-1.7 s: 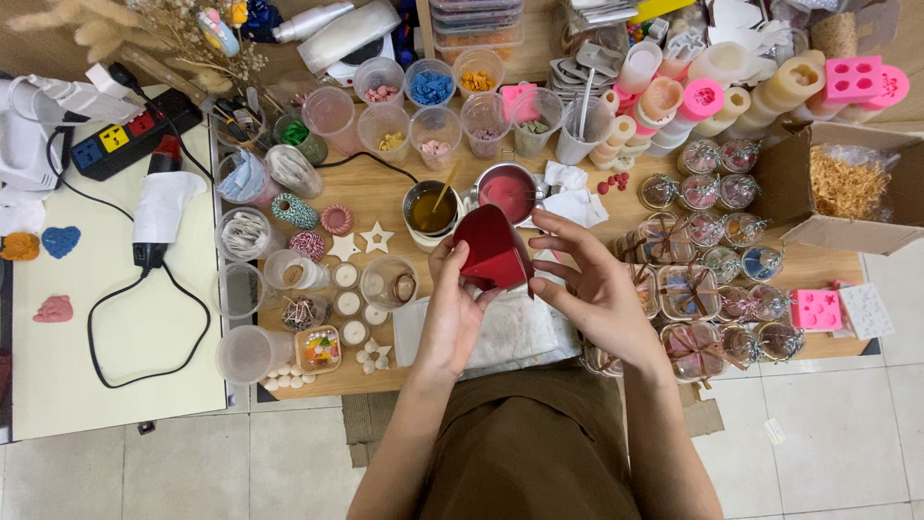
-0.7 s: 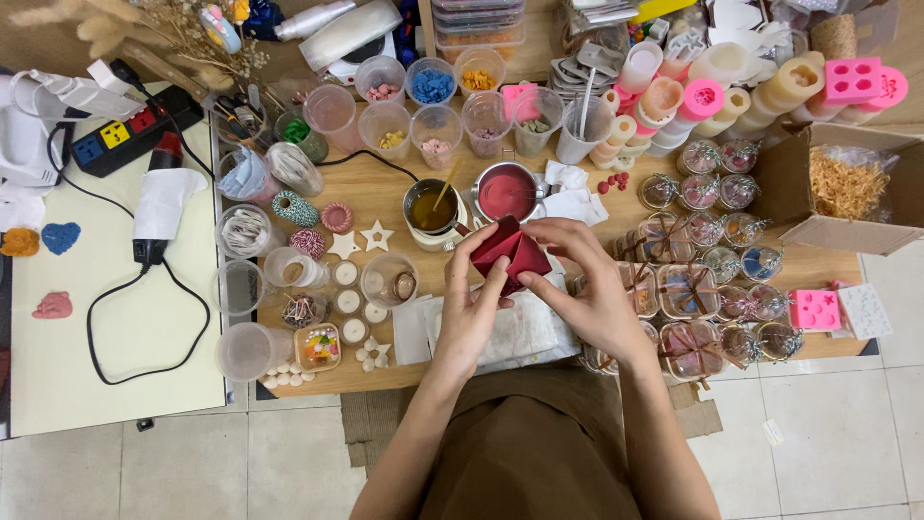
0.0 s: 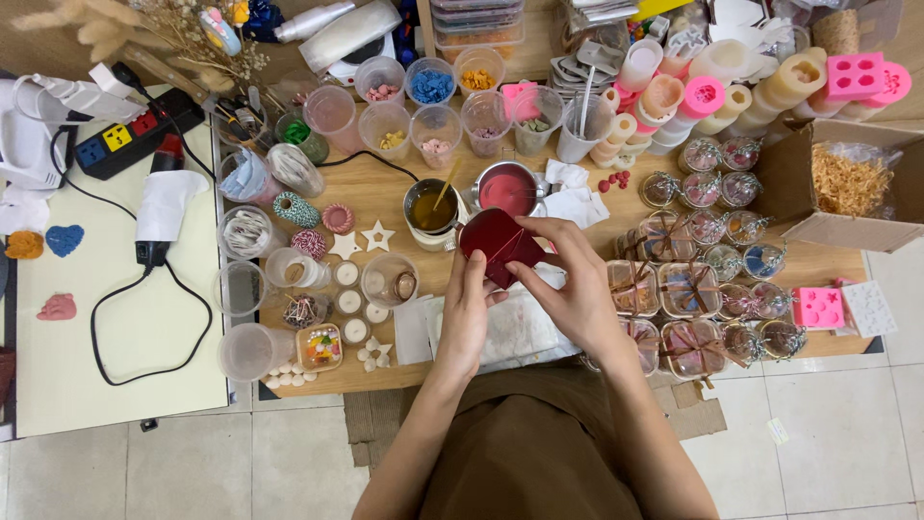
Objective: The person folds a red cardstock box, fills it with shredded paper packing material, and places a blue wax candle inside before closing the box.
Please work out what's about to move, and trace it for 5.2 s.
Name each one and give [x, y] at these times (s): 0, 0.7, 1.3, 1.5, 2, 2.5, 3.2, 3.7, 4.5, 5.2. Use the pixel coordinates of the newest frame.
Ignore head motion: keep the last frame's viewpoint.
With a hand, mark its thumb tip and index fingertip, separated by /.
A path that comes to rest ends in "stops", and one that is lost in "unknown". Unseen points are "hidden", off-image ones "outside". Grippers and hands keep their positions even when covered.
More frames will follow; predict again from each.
red cardstock gift box: [501, 247] [503, 244] [492, 263] [500, 310] [489, 336] [490, 331] [490, 337] [500, 330] [542, 342] [542, 342]
wad of tan shredded paper: hidden hidden hidden hidden hidden hidden hidden hidden [894, 188] outside
left hand: [473, 253]/[479, 232] [476, 253]/[480, 233] [503, 304]/[457, 242] [496, 344]/[483, 287] [488, 371]/[457, 303] [486, 339]/[472, 329] [487, 356]/[475, 320] [512, 352]/[491, 305] [783, 315]/[772, 267] outside
right hand: [512, 267]/[522, 219] [518, 252]/[524, 210] [547, 254]/[542, 218] [509, 338]/[499, 268] [507, 341]/[497, 307] [507, 334]/[503, 311] [503, 339]/[499, 328] [513, 341]/[507, 324] [880, 200]/[901, 179] outside

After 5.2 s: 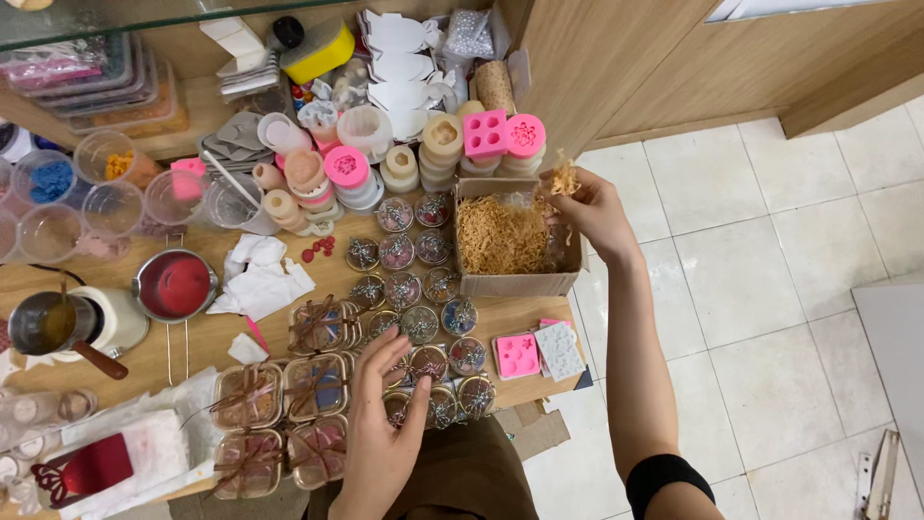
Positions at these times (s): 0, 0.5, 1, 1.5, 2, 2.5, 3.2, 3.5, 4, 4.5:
wad of tan shredded paper: [562, 183] [558, 190] [633, 164] [486, 232] [353, 273] [138, 388] [104, 374] [30, 391] hidden hidden
left hand: [425, 380]/[401, 339] [554, 254]/[500, 189] [523, 235]/[525, 221] [472, 216]/[496, 206] [355, 271]/[373, 246] [118, 370]/[90, 326] [92, 337]/[149, 304] [33, 353]/[56, 294] [66, 353]/[123, 306] [40, 375]/[102, 326]
right hand: [550, 195]/[543, 177] [537, 210]/[531, 191] [611, 175]/[606, 156] [499, 259]/[490, 214] [328, 289]/[314, 246] [159, 364]/[137, 380] [78, 341]/[67, 376] [27, 386]/outside [47, 391]/outside outside

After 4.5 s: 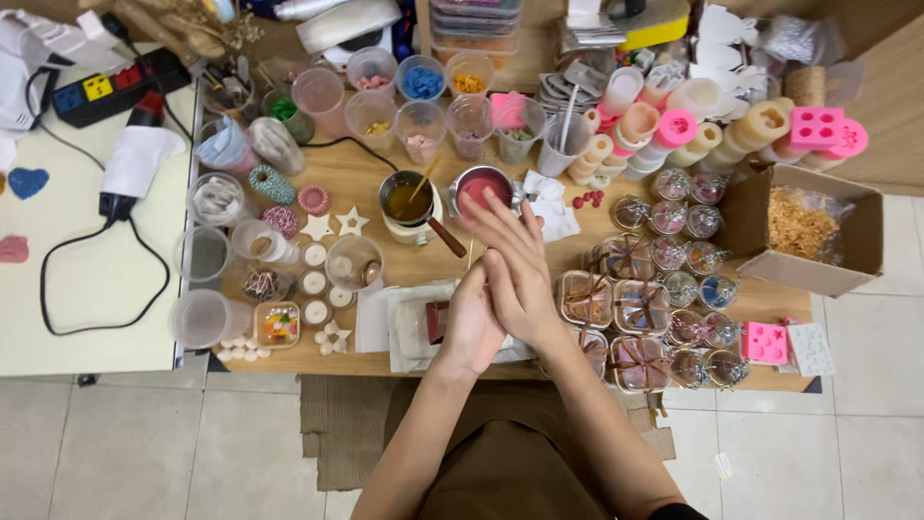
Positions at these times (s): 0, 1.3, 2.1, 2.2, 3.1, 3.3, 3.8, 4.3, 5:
red cardstock gift box: [437, 321] [444, 313] [447, 308] [449, 305] [450, 304] [452, 302] [453, 299] [456, 298] [463, 300]
wad of tan shredded paper: hidden [465, 278] [459, 301] [459, 301] [455, 298] [455, 298] [453, 295] [453, 296] [463, 300]
left hand: [483, 248]/[513, 219] [460, 331]/[443, 274] [461, 327]/[442, 296] [461, 327]/[442, 297] [457, 325]/[441, 297] [456, 321]/[439, 297] [457, 316]/[439, 293] [456, 316]/[441, 288] [460, 319]/[450, 289]
right hand: [491, 250]/[466, 215] [469, 277]/[464, 252] [468, 310]/[463, 294] [471, 310]/[464, 292] [470, 310]/[469, 283] [467, 310]/[469, 298] [470, 305]/[471, 280] [475, 311]/[462, 291] [484, 306]/[474, 300]

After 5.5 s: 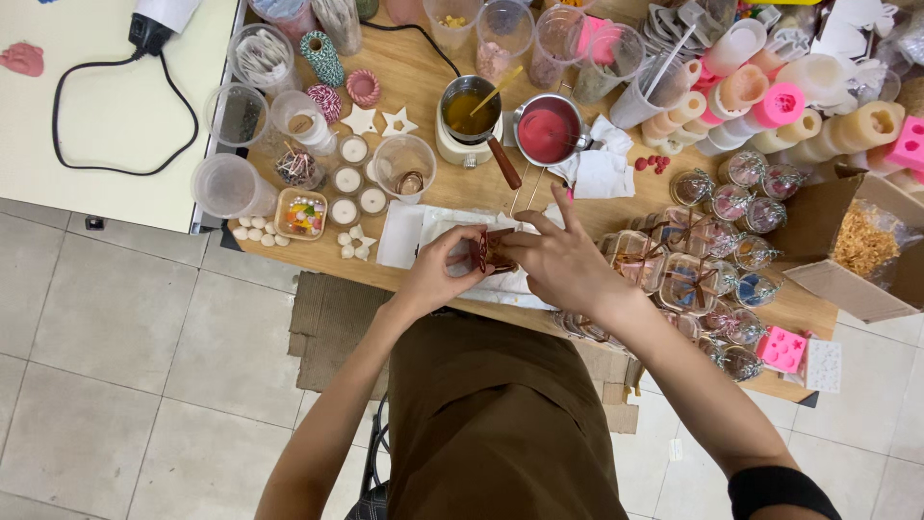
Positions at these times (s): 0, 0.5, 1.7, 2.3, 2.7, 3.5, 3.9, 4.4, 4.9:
red cardstock gift box: [494, 251] [491, 251] [484, 256] [464, 266] [299, 257] outside outside outside outside
wad of tan shredded paper: [500, 256] hidden hidden [470, 262] hidden hidden outside outside outside
pink molded wax candle: [22, 59] [22, 59] [22, 59] [22, 59] [22, 59] [22, 59] [22, 59] [20, 74] outside
left hand: [488, 270]/[481, 241] [488, 268]/[479, 238] [486, 281]/[480, 239] [466, 292]/[450, 249] [299, 280]/[271, 254] outside outside outside outside
right hand: [541, 270]/[501, 253] [515, 258]/[505, 246] [516, 278]/[510, 268] [502, 281]/[483, 262] [329, 242]/[311, 228] [3, 92]/[2, 79] [18, 93]/[21, 70] [36, 94]/[1, 54] outside

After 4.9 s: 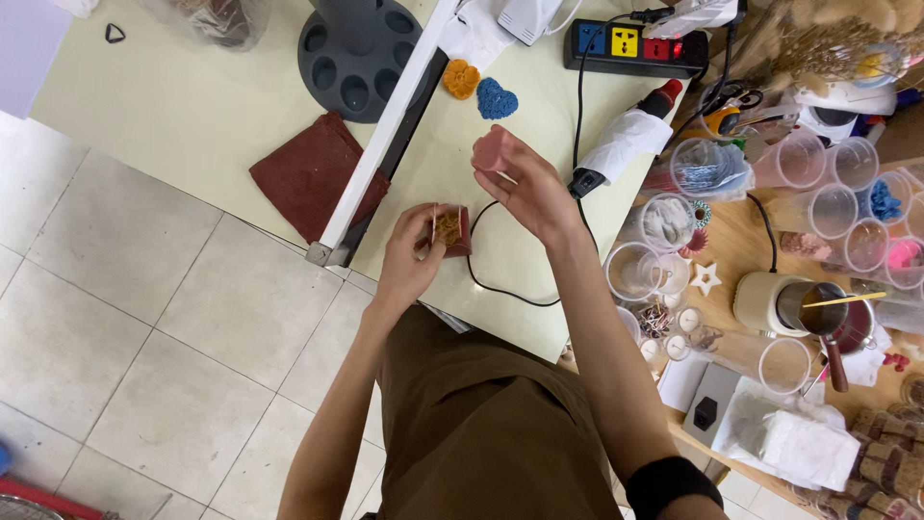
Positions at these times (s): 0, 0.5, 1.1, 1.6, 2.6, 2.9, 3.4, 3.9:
red cardstock gift box: [452, 231] [444, 224] [447, 219] [446, 216] [450, 218] [453, 220] [451, 213] [472, 218]
pink molded wax candle: [491, 150] [460, 208] [453, 206] [450, 213] [452, 217] [453, 217] [453, 216] hidden
left hand: [441, 241]/[442, 206] [446, 230]/[443, 193] [452, 227]/[441, 192] [453, 227]/[439, 187] [455, 232]/[441, 190] [457, 233]/[443, 192] [454, 233]/[441, 193] [473, 240]/[459, 208]
right hand: [509, 146]/[495, 131] [450, 222]/[457, 187] [453, 226]/[444, 189] [465, 216]/[453, 205] [461, 224]/[462, 218] [461, 220]/[466, 219] [468, 207]/[461, 202] [609, 257]/[610, 238]

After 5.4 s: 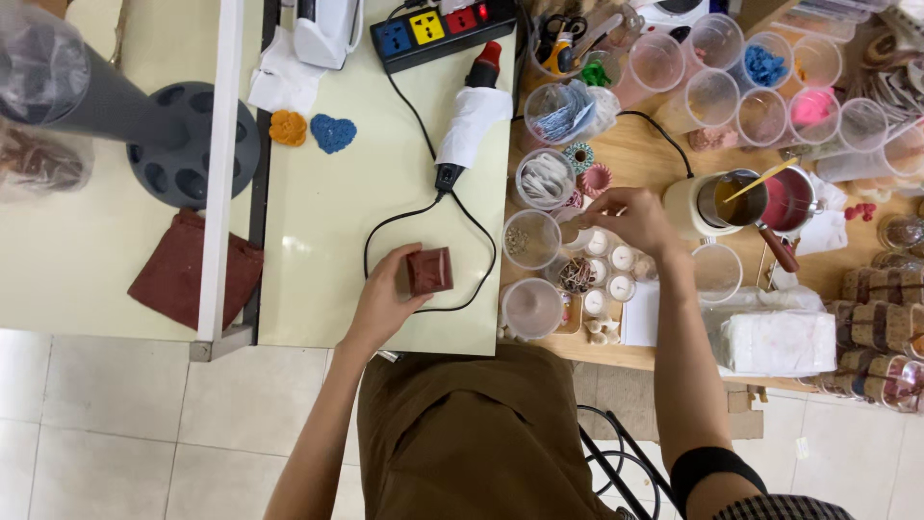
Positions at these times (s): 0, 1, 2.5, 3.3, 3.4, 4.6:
left hand: [433, 297]/[418, 246] [409, 282]/[407, 269] [419, 287]/[406, 275] [428, 288]/[417, 260] [427, 287]/[420, 259] [415, 287]/[423, 259]
right hand: [590, 219]/[590, 211] [432, 266]/[439, 259] [441, 272]/[443, 260] [457, 285]/[433, 256] [451, 283]/[435, 264] [443, 256]/[439, 256]

